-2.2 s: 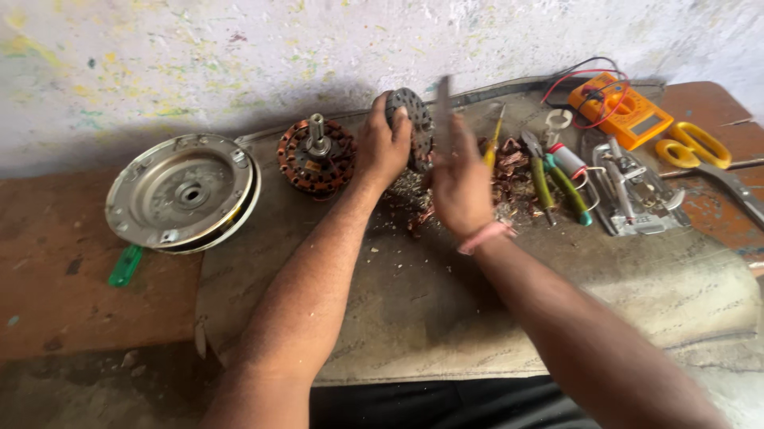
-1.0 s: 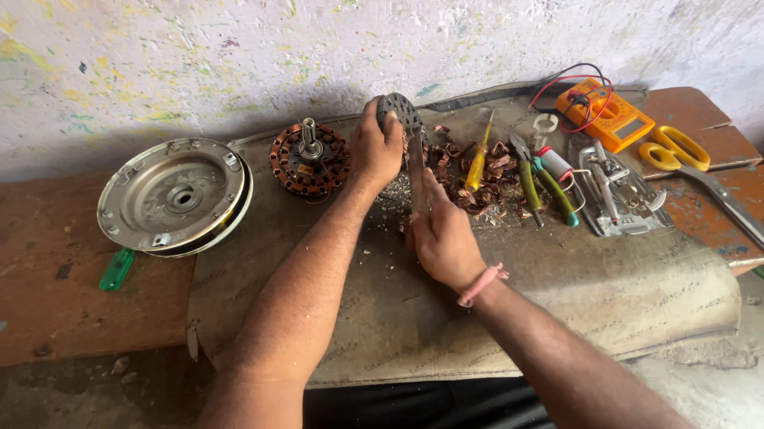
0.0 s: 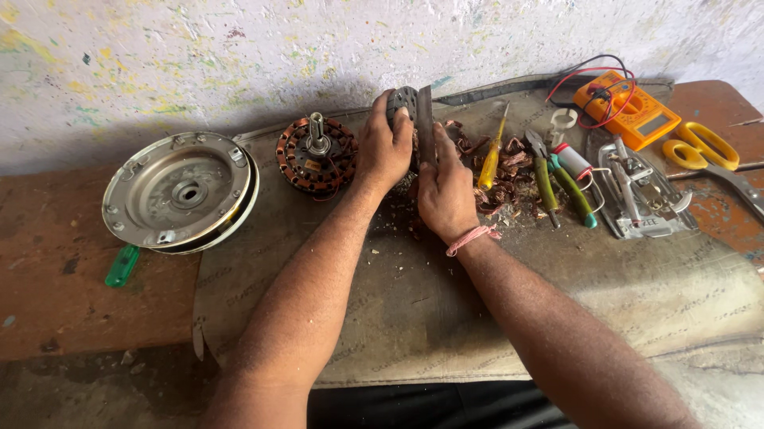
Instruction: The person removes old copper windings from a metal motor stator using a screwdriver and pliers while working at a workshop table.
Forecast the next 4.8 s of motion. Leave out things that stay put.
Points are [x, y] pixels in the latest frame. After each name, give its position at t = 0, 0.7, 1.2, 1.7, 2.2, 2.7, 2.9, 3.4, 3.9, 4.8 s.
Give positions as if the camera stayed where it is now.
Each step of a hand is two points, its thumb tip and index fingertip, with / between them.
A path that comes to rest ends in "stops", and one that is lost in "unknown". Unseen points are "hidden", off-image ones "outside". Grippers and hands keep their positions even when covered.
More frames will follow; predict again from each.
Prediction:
flat metal blade: [426, 135] [428, 182] [430, 138] [429, 179] [441, 134] [429, 138] [429, 172] [443, 131] [429, 129] [426, 145]
right hand: [432, 164]/[440, 121] [437, 225]/[441, 169] [434, 173]/[443, 131] [430, 219]/[438, 171] [442, 169]/[452, 131] [431, 170]/[441, 128] [429, 214]/[436, 165] [446, 170]/[456, 127] [433, 164]/[442, 119] [429, 178]/[436, 131]

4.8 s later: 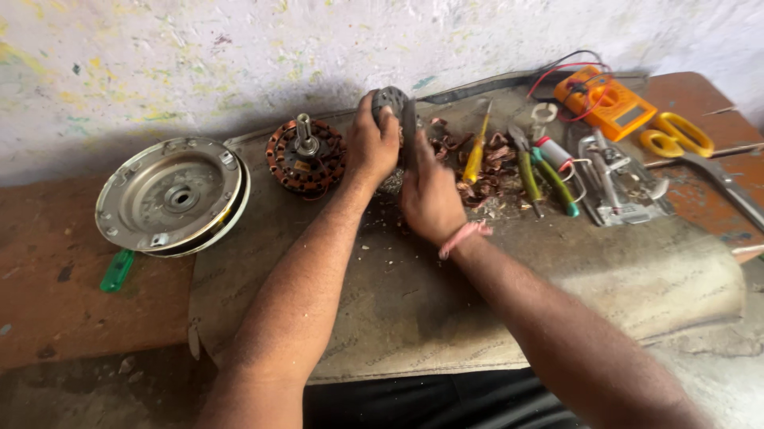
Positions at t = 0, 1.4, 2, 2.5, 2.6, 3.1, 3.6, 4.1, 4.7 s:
flat metal blade: [409, 144] [410, 144] [531, 159] [522, 186] stops
yellow-handled screwdriver: [479, 143] [479, 143] [479, 143] [477, 142] [483, 148] [467, 206] [445, 210] [452, 204] [443, 206]
left hand: [385, 111]/[374, 97] [387, 111]/[374, 93] [391, 107]/[376, 90] [391, 116]/[391, 103] [389, 124]/[393, 108] [393, 126]/[384, 97] [397, 111]/[384, 80] stops
right hand: [416, 176]/[421, 130] [419, 173]/[422, 129] [536, 169]/[551, 127] [472, 154]/[495, 129] [491, 158]/[511, 132] [488, 257]/[486, 198] [470, 237]/[469, 213] [476, 231]/[470, 204] [467, 235]/[463, 207]

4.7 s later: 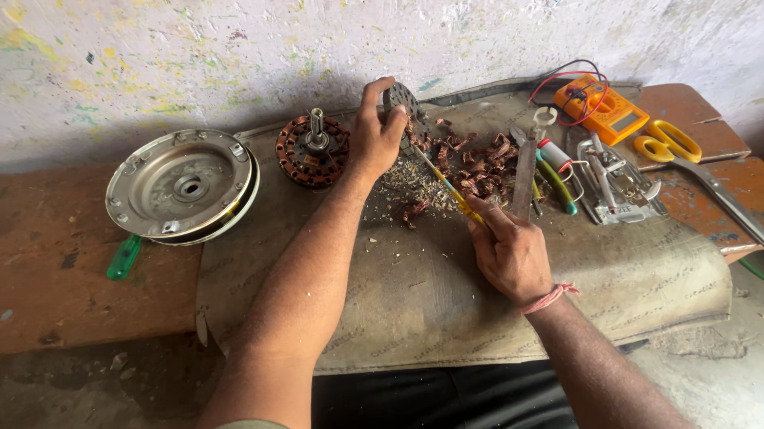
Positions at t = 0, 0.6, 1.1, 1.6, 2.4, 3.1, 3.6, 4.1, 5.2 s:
flat metal blade: [524, 182] [524, 182] [524, 182] [524, 182] [524, 182] [524, 182] [524, 182] [524, 182] [448, 122]
yellow-handled screwdriver: [454, 193] [427, 188] [462, 159] [431, 189] [438, 173] [428, 176] [444, 187] [506, 176] hidden
left hand: [400, 111]/[391, 83] [401, 112]/[390, 84] [403, 115]/[392, 84] [402, 116]/[390, 82] [405, 119]/[387, 83] [407, 125]/[388, 91] stops
right hand: [473, 223]/[470, 197] [436, 228]/[437, 204] [493, 179]/[482, 164] [445, 236]/[443, 197] [443, 208]/[447, 175] [434, 214]/[433, 187] [458, 222]/[458, 201] [504, 216]/[502, 193] [447, 141]/[453, 138]

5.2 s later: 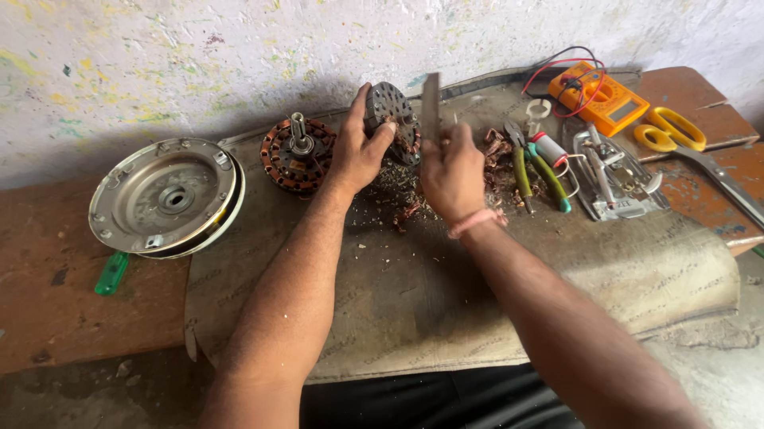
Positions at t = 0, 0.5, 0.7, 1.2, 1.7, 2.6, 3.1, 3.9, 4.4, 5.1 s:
flat metal blade: [430, 122] [415, 128] [415, 129] [414, 133] [416, 136] [411, 135] [403, 134] [402, 179] [401, 133] [396, 179]
left hand: [394, 127]/[365, 81] [392, 130]/[366, 85] [392, 131]/[368, 87] [390, 129]/[367, 85] [389, 125]/[364, 86] [384, 122]/[362, 85] [384, 123]/[361, 83] [378, 104]/[363, 81] [383, 109]/[365, 82] [375, 107]/[358, 82]
right hand: [430, 142]/[437, 138] [423, 151]/[427, 117] [423, 152]/[423, 117] [423, 161]/[424, 119] [419, 162]/[424, 122] [418, 161]/[421, 118] [410, 160]/[416, 118] [413, 211]/[410, 171] [411, 161]/[411, 120] [407, 211]/[407, 168]

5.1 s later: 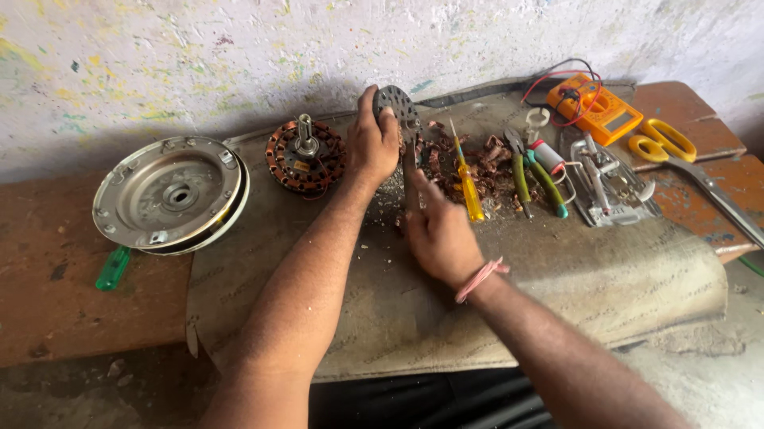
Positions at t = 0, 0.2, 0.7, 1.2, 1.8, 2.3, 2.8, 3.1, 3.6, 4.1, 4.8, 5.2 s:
flat metal blade: [411, 181] [449, 145] [414, 135] [413, 184] [416, 134] [420, 199] [513, 165] [513, 173] stops
yellow-handled screwdriver: [464, 173] [464, 173] [464, 173] [464, 173] [464, 173] [464, 173] [464, 173] [490, 165] [456, 191] [451, 197] [450, 192] [450, 188]
left hand: [387, 111]/[371, 86] [391, 111]/[375, 87] [394, 113]/[378, 86] [386, 109]/[371, 86] [395, 113]/[378, 87] [390, 113]/[374, 89] [396, 112]/[380, 88] [403, 109]/[383, 83] [401, 102]/[398, 106] [402, 89]/[389, 90] [398, 94]/[373, 92] [399, 95]/[374, 93]
right hand: [418, 214]/[420, 171] [448, 182]/[457, 144] [422, 160]/[426, 121] [421, 213]/[419, 167] [423, 163]/[425, 124] [434, 227]/[434, 183] [475, 187]/[501, 172] [490, 186]/[503, 168] [471, 232]/[470, 205] [469, 237]/[468, 206] [477, 220]/[471, 199] [478, 221]/[472, 198]

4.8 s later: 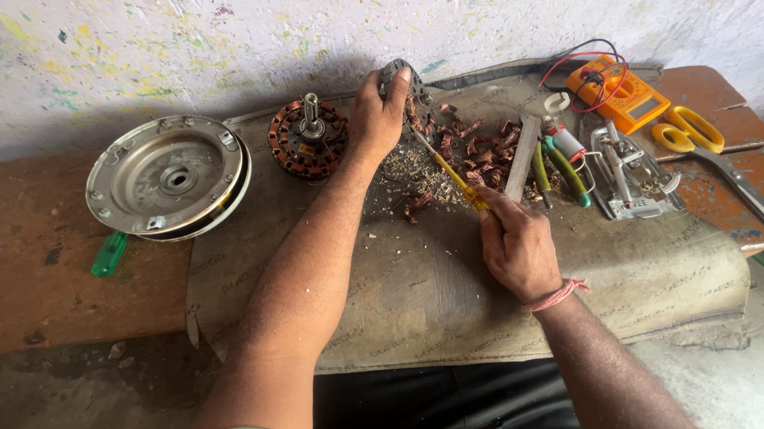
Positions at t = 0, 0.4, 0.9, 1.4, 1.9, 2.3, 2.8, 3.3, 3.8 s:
yellow-handled screwdriver: [456, 179] [456, 174] [454, 176] [422, 177] [451, 159] [432, 154] [448, 155] [475, 84] [456, 130]
green-handled pliers: [552, 163] [552, 163] [552, 163] [552, 163] [552, 163] [552, 163] [552, 163] [552, 163] [534, 162]
left hand: [403, 74]/[375, 72] [403, 75]/[376, 73] [403, 79]/[387, 76] [401, 89]/[382, 55] [401, 81]/[385, 51] [407, 85]/[388, 55] [408, 80]/[382, 52] [408, 89]/[383, 53] [409, 92]/[384, 55]
right hand: [484, 209]/[478, 186] [485, 210]/[479, 186] [484, 211]/[475, 188] [421, 229]/[434, 210] [486, 204]/[474, 179] [443, 202]/[441, 171] [474, 203]/[467, 167] [502, 121]/[495, 98] [525, 185]/[557, 176]

